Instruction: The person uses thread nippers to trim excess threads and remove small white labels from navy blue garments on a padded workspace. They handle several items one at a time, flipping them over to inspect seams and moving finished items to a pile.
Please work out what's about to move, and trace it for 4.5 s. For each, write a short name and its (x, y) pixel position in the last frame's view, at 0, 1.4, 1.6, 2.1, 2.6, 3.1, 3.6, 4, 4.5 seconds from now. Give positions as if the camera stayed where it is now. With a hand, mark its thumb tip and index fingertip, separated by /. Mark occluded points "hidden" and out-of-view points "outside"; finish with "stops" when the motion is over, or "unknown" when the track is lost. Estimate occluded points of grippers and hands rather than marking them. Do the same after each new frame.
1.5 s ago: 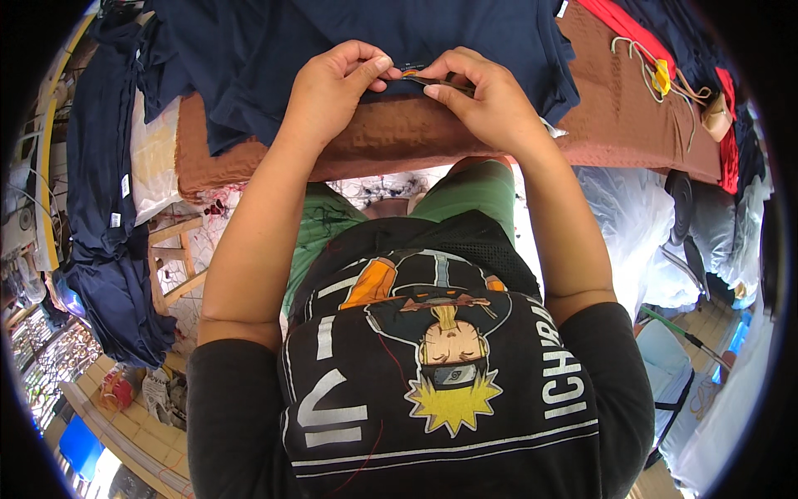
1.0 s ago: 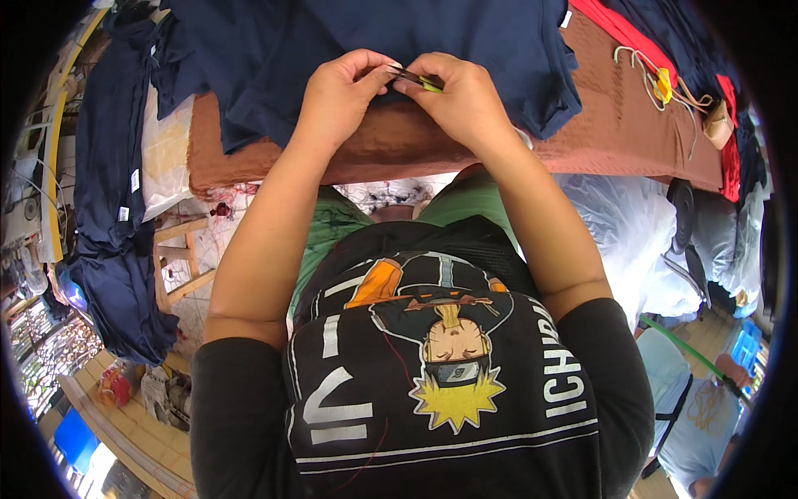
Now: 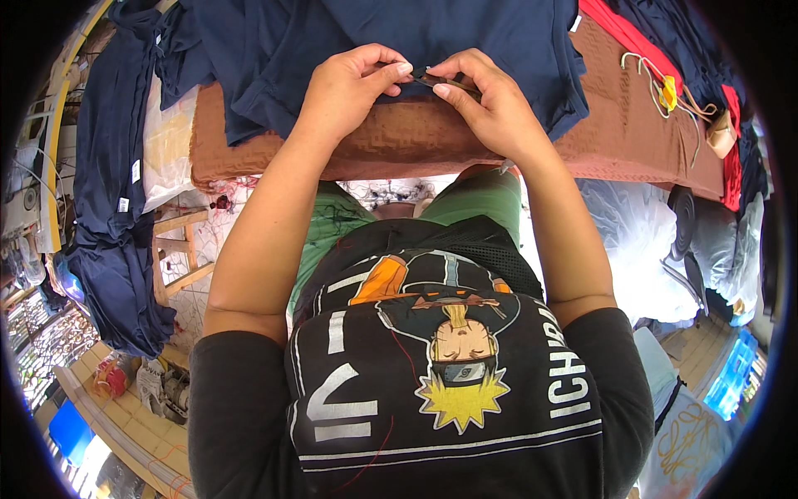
thread nippers with yellow-green grip: (444, 84) (435, 86) (432, 86) (432, 71) (366, 85) (363, 61) (378, 85) (350, 118) (341, 129)
navy blue shirt with logo patch: (421, 35) (420, 36) (416, 34) (401, 32) (387, 29) (375, 31) (373, 37) (376, 41) (381, 41)
left hand: (399, 66)/(401, 66) (381, 73)/(377, 69) (366, 67)/(372, 91) (309, 82)/(319, 65) (309, 116)/(316, 85) (295, 105)/(303, 118) (197, 126)/(214, 115) (287, 152)/(288, 131) (303, 137)/(304, 130)
right hand: (437, 89)/(437, 74) (421, 91)/(423, 77) (423, 88)/(423, 75) (419, 78)/(420, 62) (340, 95)/(340, 84) (337, 74)/(334, 80) (350, 95)/(345, 93) (328, 129)/(322, 121) (325, 142)/(329, 126)

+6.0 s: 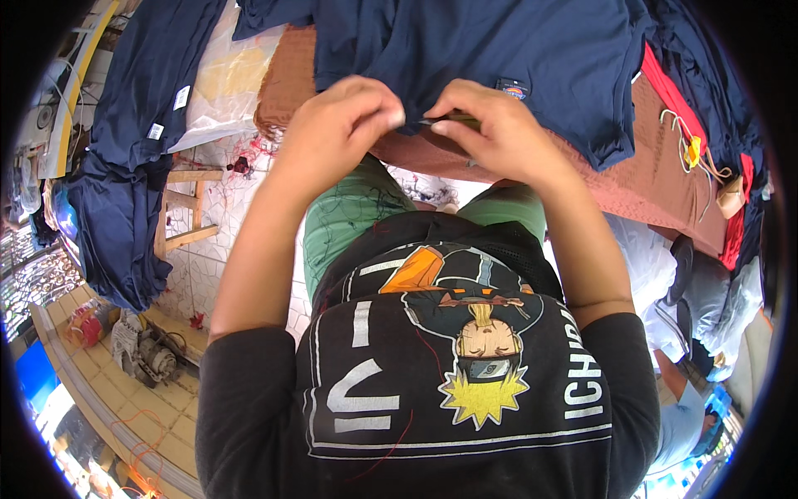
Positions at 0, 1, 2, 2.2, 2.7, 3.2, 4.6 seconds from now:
thread nippers with yellow-green grip: (454, 120) (601, 60) (557, 105) (622, 90) (604, 106) (580, 127) (562, 125)
navy blue shirt with logo patch: (484, 45) (494, 22) (512, 28) (505, 26) (507, 28) (511, 30) (509, 35)
left hand: (391, 125)/(385, 114) (439, 87)/(457, 59) (444, 42)/(453, 47) (438, 45)/(442, 48) (449, 58)/(448, 58) (487, 64)/(485, 74) (508, 94)/(499, 93)
right hand: (441, 126)/(442, 110) (554, 58)/(541, 47) (515, 92)/(517, 73) (583, 63)/(579, 63) (621, 196)/(615, 170) (573, 139)/(576, 113) (554, 134)/(556, 115)

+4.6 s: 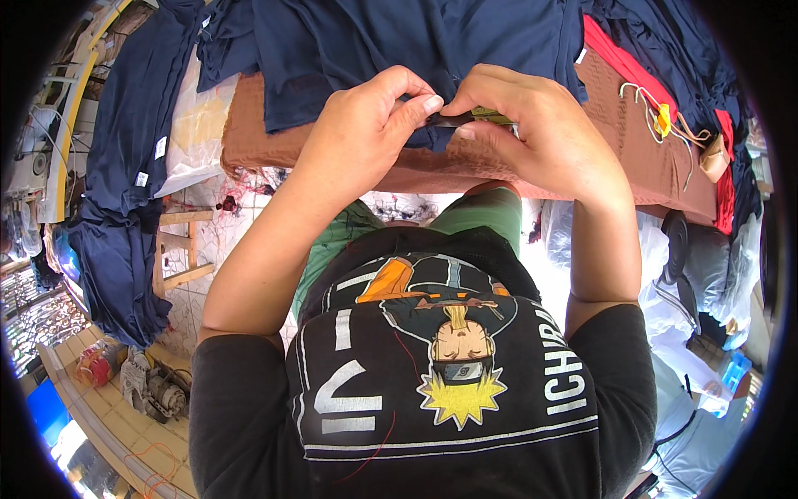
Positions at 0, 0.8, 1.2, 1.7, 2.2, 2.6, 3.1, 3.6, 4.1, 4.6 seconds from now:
thread nippers with yellow-green grip: (476, 117) (498, 112) (489, 133) (501, 144) (519, 84) (500, 78) (501, 92) (499, 102) (495, 103) (480, 103)
navy blue shirt with logo patch: (426, 45) (431, 44) (434, 42) (440, 40) (438, 31) (441, 30) (443, 30) (439, 32) (438, 36) (454, 30)
left hand: (424, 102)/(421, 103) (370, 113)/(385, 79) (419, 130)/(423, 102) (395, 53)/(403, 27) (404, 85)/(410, 59) (451, 113)/(447, 85) (426, 85)/(427, 68) (413, 69)/(416, 71) (437, 85)/(437, 82) (441, 77)/(421, 93)
right hand: (470, 129)/(467, 110) (456, 115)/(463, 95) (475, 126)/(462, 109) (488, 122)/(489, 104) (473, 87)/(493, 73) (456, 82)/(463, 73) (452, 89)/(454, 85) (452, 110)/(461, 96) (483, 114)/(492, 87) (450, 105)/(461, 70)

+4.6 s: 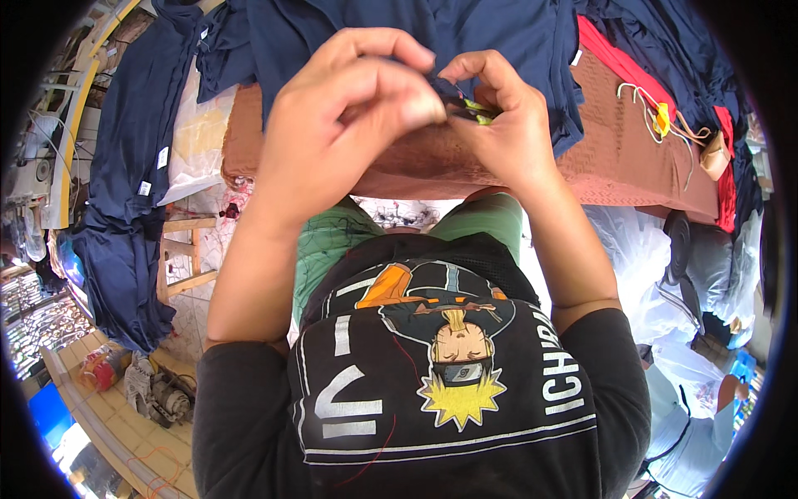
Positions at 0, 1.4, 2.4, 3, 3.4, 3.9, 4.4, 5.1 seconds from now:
thread nippers with yellow-green grip: (471, 110) (514, 109) (496, 105) (497, 119) (491, 112) (497, 109) (519, 116) (509, 78)
left hand: (425, 87)/(408, 103) (394, 109)/(404, 104) (397, 116)/(407, 109) (418, 122)/(418, 107) (412, 125)/(414, 113) (412, 123)/(414, 114) (396, 82)/(389, 32) (423, 116)/(435, 80)
right hand: (441, 112)/(450, 77) (485, 114)/(480, 99) (473, 120)/(475, 93) (451, 126)/(455, 104) (472, 121)/(474, 102) (469, 121)/(469, 97) (478, 110)/(469, 96) (458, 79)/(450, 63)

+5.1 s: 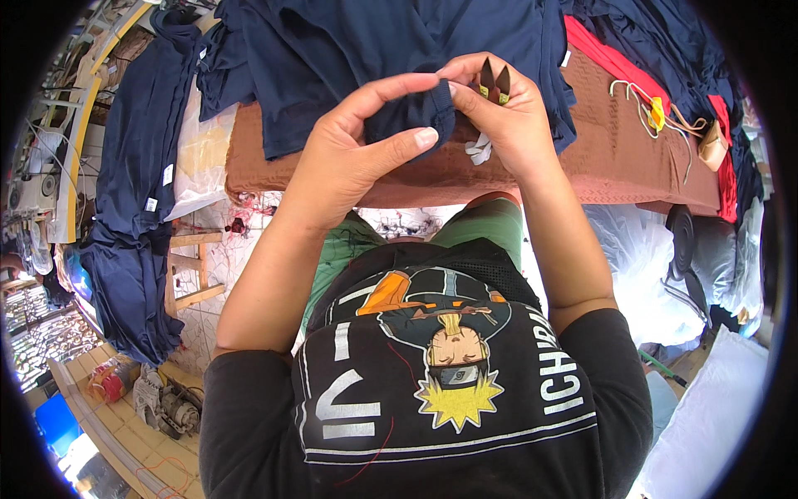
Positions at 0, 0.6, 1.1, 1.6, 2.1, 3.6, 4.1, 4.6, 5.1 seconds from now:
thread nippers with yellow-green grip: (495, 86) (467, 108) (487, 115) (485, 130) (514, 98) (485, 129) (485, 129) (490, 130) (491, 136)
navy blue shirt with logo patch: (419, 45) (419, 45) (422, 51) (424, 53) (427, 52) (433, 55) stops
left hand: (413, 128)/(424, 93) (393, 113)/(394, 80) (358, 82)/(399, 61) (388, 125)/(404, 69) (407, 113)/(397, 55) (431, 110)/(433, 107) (429, 109)/(431, 106) (379, 130)/(384, 115) (421, 121)/(432, 104)
right hand: (446, 90)/(438, 75) (447, 122)/(452, 92) (443, 103)/(455, 92) (442, 124)/(453, 105) (472, 100)/(463, 99) (462, 139)/(464, 127) (462, 139)/(465, 127) (456, 140)/(461, 126) (459, 146)/(458, 127)

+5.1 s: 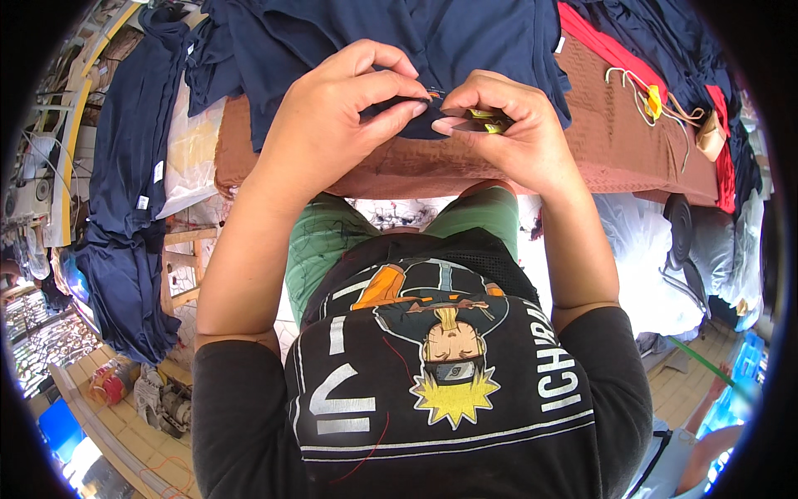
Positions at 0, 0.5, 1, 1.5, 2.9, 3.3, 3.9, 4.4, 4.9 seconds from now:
thread nippers with yellow-green grip: (481, 121) (479, 123) (472, 107) (517, 133) (614, 83) (459, 45) (583, 32) (610, 74) (498, 51)
navy blue shirt with logo patch: (424, 40) (422, 41) (420, 43) (426, 58) (395, 21) outside outside (425, 26) (426, 18)
left hand: (409, 107)/(420, 89) (406, 91)/(411, 87) (411, 94)/(412, 91) (366, 117)/(369, 115) (400, 149)/(413, 118) (329, 13)/outside (430, 68)/(443, 55) (355, 115)/(371, 105) (319, 63)/(325, 50)
right hand: (449, 132)/(447, 112) (443, 137)/(449, 121) (449, 126)/(457, 106) (497, 177)/(492, 149) (567, 79)/(562, 70) (418, 43)/(417, 12) (551, 12)/(539, 24) (589, 68)/(590, 69) (475, 58)/(486, 45)

